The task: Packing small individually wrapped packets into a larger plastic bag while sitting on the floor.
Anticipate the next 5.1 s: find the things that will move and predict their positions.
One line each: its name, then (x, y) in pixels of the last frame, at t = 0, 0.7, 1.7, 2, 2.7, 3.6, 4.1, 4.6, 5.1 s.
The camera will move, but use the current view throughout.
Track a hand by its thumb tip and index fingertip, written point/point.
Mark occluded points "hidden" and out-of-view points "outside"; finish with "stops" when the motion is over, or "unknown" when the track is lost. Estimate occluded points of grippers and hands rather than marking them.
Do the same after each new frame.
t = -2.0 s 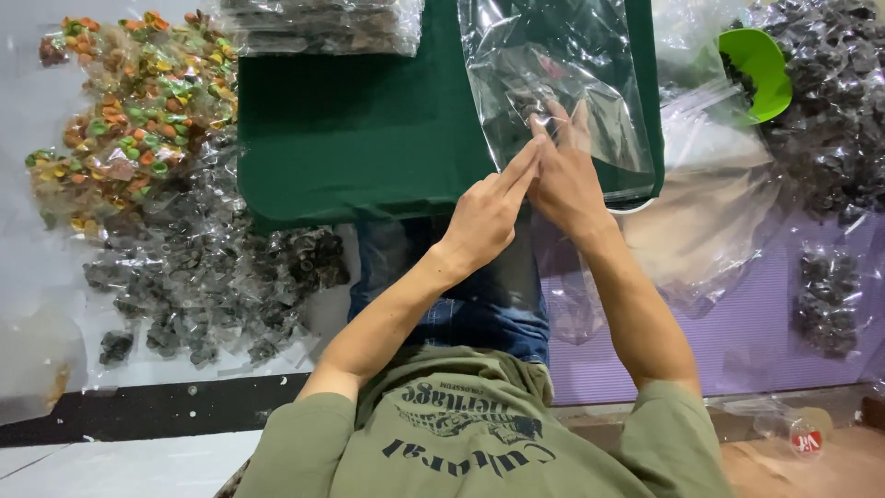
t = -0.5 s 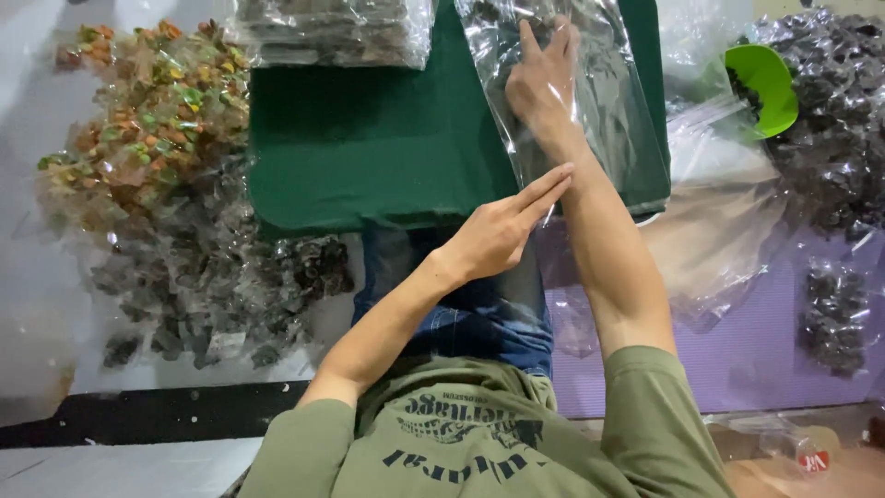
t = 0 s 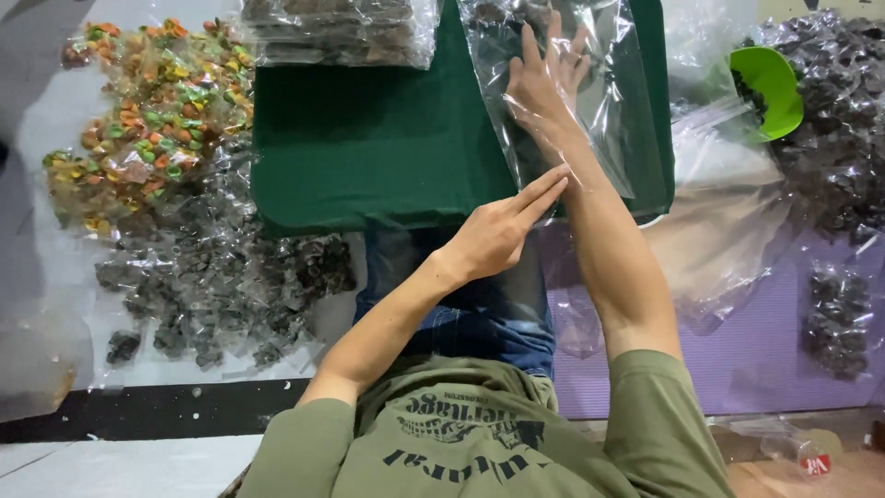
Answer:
large clear plastic bag: (556, 86) (571, 89) (568, 109) stops
small dark snack packet: hidden hidden hidden hidden hidden (138, 235) (434, 311) (477, 319) (525, 300)
left hand: (518, 226)/(564, 177) (521, 215)/(559, 166) (467, 244)/(508, 220) (237, 256)/(266, 273) (224, 221)/(205, 222) (137, 228)/(136, 218) (425, 296)/(426, 291) (465, 313)/(470, 311) (510, 278)/(521, 273)
right hand: (515, 65)/(527, 27) (534, 89)/(554, 50) (534, 295)/(519, 251) (523, 306)/(507, 285) (501, 281)/(498, 284) (493, 302)/(489, 293) (446, 313)/(440, 276) (490, 314)/(479, 310) (559, 301)/(543, 291)

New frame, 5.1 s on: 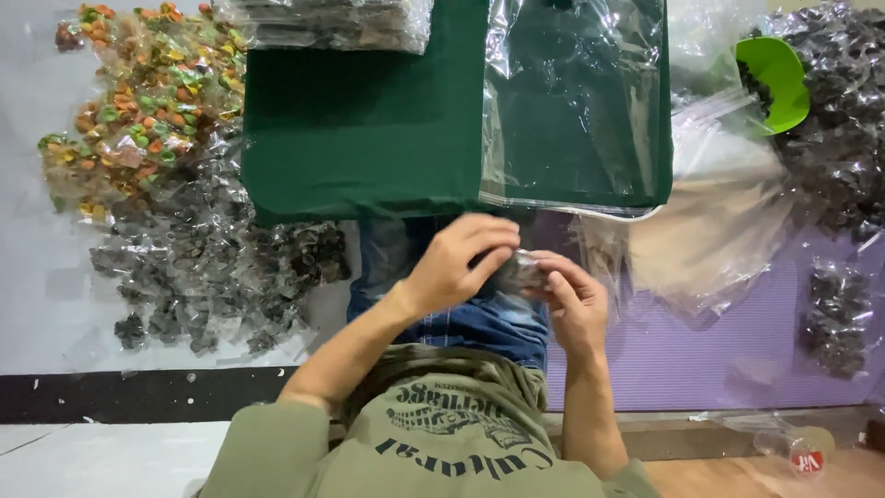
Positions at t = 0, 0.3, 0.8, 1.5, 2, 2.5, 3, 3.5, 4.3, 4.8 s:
large clear plastic bag: (574, 94) (574, 94) (579, 91) (583, 78) (583, 76) (582, 70) (582, 71) (583, 69) (586, 67) (579, 72)
small dark snack packet: (521, 273) (563, 261) (583, 212) (574, 144) (591, 83) (602, 34) (610, 30) (620, 9) (615, 2) (603, 10)
left hand: (506, 244)/(518, 240) (519, 188)/(532, 165) (543, 160)/(546, 152) (545, 163)/(573, 151) (545, 180)/(581, 149) (544, 186)/(582, 149) stops
right hand: (555, 273)/(540, 264) (578, 269)/(592, 255) (582, 221)/(591, 218) (551, 162)/(555, 149) (546, 119)/(574, 84) (555, 69)/(588, 27) (557, 64)/(597, 36) (565, 29)/(608, 4) (568, 32)/(598, 1) (552, 53)/(588, 19)

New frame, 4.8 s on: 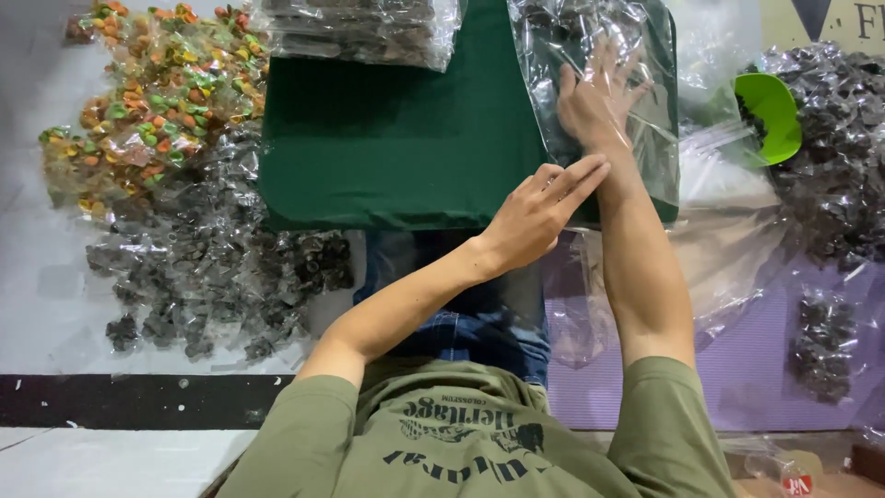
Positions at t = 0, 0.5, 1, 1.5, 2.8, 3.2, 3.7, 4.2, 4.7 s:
large clear plastic bag: (596, 90) (595, 86) (599, 77) (605, 89) (568, 102) stops
small dark snack packet: (617, 30) (620, 20) (622, 9) (602, 6) stops
left hand: (558, 204)/(604, 164) (566, 201)/(609, 165) (567, 199)/(609, 164) (568, 197)/(608, 158) (234, 262)/(209, 255) (207, 255)/(199, 246) (211, 210)/(209, 210) (223, 201)/(213, 190) (204, 203)/(203, 202)
right hand: (570, 69)/(606, 39) (578, 61)/(621, 33) (584, 27)/(615, 4) (572, 65)/(614, 28) (505, 272)/(498, 288) stops

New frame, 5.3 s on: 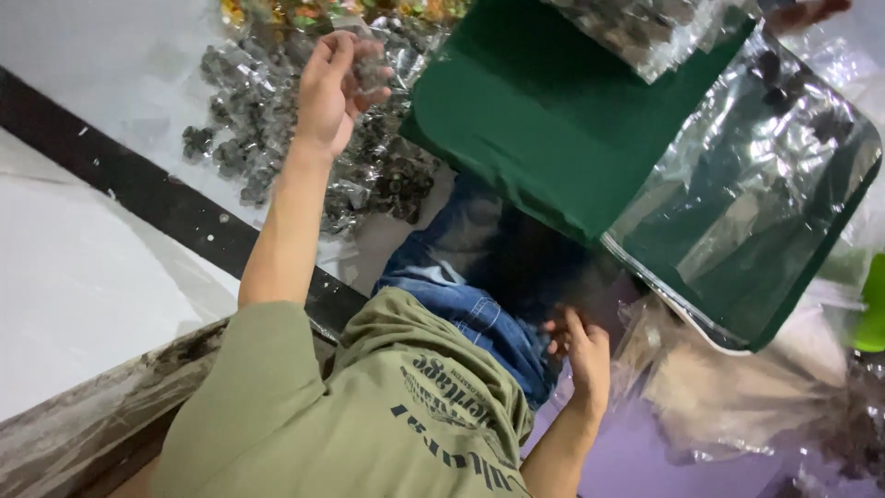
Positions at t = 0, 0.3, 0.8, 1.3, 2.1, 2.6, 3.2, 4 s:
large clear plastic bag: (747, 191) (747, 191) (747, 191) (747, 191) (747, 191) (752, 213) stops
small dark snack packet: (366, 69) (544, 213) (616, 295) (627, 330) (719, 369) (793, 338) (839, 298) (826, 233)
left hand: (343, 49)/(354, 42) (511, 213)/(518, 201) (568, 298)/(577, 280) (567, 291)/(576, 300) (670, 267)/(722, 260) (755, 266)/(753, 275) (749, 266)/(799, 274) (701, 271)/(776, 283)
right hand: (572, 315)/(558, 311) (540, 310)/(545, 284) (584, 292)/(585, 295) (582, 317)/(580, 308) (663, 362)/(676, 358) (713, 327)/(725, 311) (735, 293)/(770, 275) (712, 224)/(768, 220)

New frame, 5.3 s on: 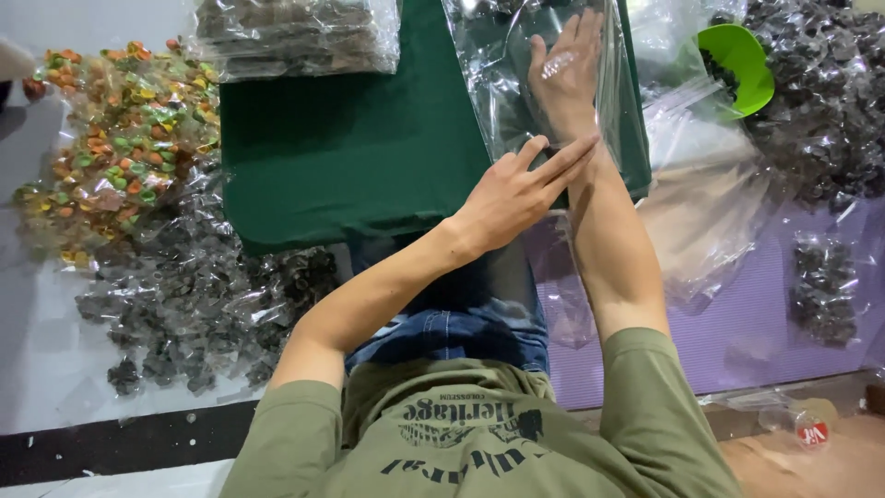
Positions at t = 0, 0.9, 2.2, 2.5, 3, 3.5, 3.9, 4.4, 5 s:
large clear plastic bag: (539, 72) (541, 69) (526, 109) stops
small dark snack packet: (588, 14) hidden (516, 25) hidden hidden hidden hidden hidden hidden
small dark snack packet: hidden hidden hidden hidden hidden hidden hidden (246, 256) (203, 290)
left hand: (539, 175)/(588, 145) (550, 175)/(603, 145) (173, 299)/(192, 296) (174, 297)/(167, 289) (198, 210)/(194, 211) (180, 217)/(167, 216) (224, 278)/(207, 269) (254, 267)/(246, 256) (191, 282)/(185, 280)
right hand: (537, 40)/(575, 19) (542, 20)/outside (501, 339)/(475, 308) (480, 302)/(466, 287) (484, 284)/(475, 274) (483, 285)/(474, 276) (488, 290)/(479, 277) (489, 288)/(480, 277) (483, 296)/(475, 280)

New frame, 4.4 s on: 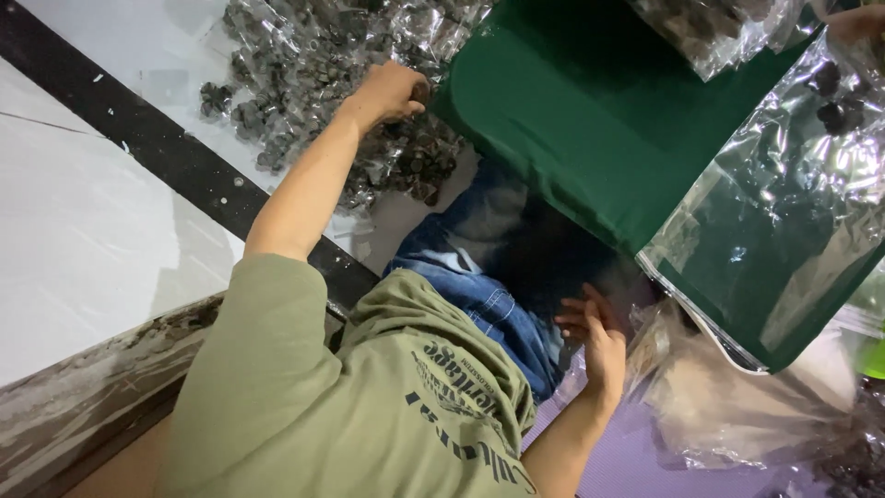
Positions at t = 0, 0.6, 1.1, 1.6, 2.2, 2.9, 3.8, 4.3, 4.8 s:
large clear plastic bag: (779, 205) (779, 205) (779, 205) (779, 205) (779, 205) (800, 232) stops
small dark snack packet: (419, 94) (389, 95) (499, 243) (588, 328) (644, 355) (738, 328) (772, 232) (770, 229) (769, 183)
left hand: (417, 109)/(418, 94) (389, 80)/(385, 73) (496, 216)/(488, 210) (585, 318)/(598, 302) (682, 278)/(707, 267) (736, 271)/(735, 266) (722, 278)/(746, 272) (729, 277)/(747, 272) (733, 280)/(754, 275)
right hand: (593, 305)/(587, 288) (587, 306)/(584, 287) (519, 294)/(539, 251) (600, 326)/(604, 311) (675, 381)/(655, 358) (738, 355)/(734, 336) (705, 264)/(732, 239) (713, 280)/(738, 247) (699, 229)/(740, 190)

